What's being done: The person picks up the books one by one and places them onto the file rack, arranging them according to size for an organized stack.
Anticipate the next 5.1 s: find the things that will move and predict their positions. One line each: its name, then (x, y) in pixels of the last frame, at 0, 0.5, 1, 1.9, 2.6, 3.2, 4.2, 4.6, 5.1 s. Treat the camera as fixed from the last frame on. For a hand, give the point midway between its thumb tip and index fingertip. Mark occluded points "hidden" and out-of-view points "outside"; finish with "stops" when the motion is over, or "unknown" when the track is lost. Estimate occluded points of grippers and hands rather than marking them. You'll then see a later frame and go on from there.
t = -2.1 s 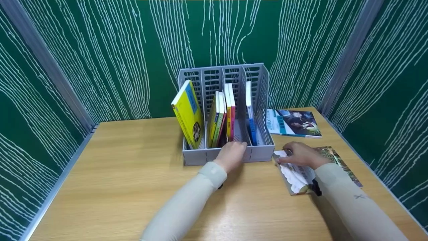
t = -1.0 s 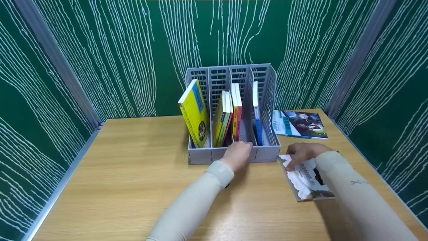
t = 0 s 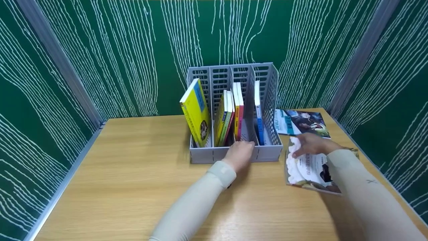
white and brown illustrated book: (321, 167) (327, 150) (331, 137) (322, 114) (309, 118) (289, 127) (261, 102) (258, 104) (258, 109)
left hand: (258, 147) (258, 147) (258, 148) (260, 149) (272, 122) (285, 125) (258, 111) (259, 115) (264, 117)
right hand: (302, 144) (313, 122) (321, 107) (346, 86) (333, 90) (306, 100) (309, 114) (295, 128) (287, 135)

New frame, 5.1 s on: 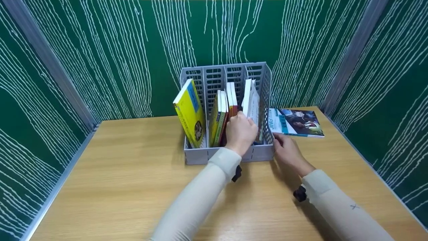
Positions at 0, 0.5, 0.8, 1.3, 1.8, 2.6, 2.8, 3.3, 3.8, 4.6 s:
teal and white book with cover photo: (296, 123) (296, 123) (296, 123) (296, 123) (296, 123) (296, 123) (296, 123) (290, 116) (289, 117) (296, 133)
left hand: (257, 117) (264, 124) (262, 113) (270, 109) (268, 109) (263, 126) (259, 140) (252, 147) stops
right hand: (281, 134) (281, 134) (281, 134) (282, 134) (282, 135) (287, 125) (287, 124) (291, 127) (291, 129) (299, 150)

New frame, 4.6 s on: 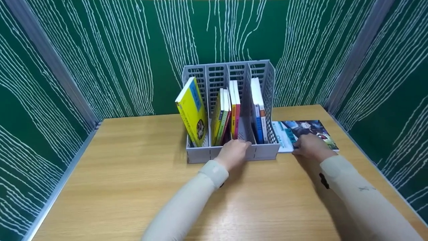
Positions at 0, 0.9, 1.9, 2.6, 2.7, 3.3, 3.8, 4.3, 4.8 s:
teal and white book with cover photo: (304, 136) (306, 141) (309, 140) (305, 118) (305, 114) (310, 94) (294, 90) (277, 83) (268, 93)
left hand: (257, 145) (257, 145) (256, 146) (255, 147) (255, 147) (284, 119) (294, 113) (285, 106) (278, 111)
right hand: (302, 149) (299, 152) (295, 144) (319, 101) (321, 98) (336, 82) (315, 86) (299, 90) (303, 114)

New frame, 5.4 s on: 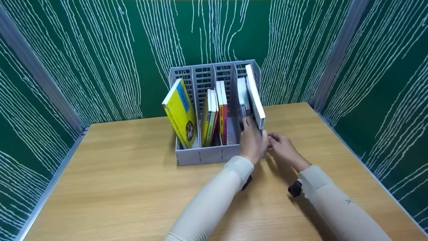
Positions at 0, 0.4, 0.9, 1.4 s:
left hand: (265, 119) (264, 121) (265, 125) (265, 134)

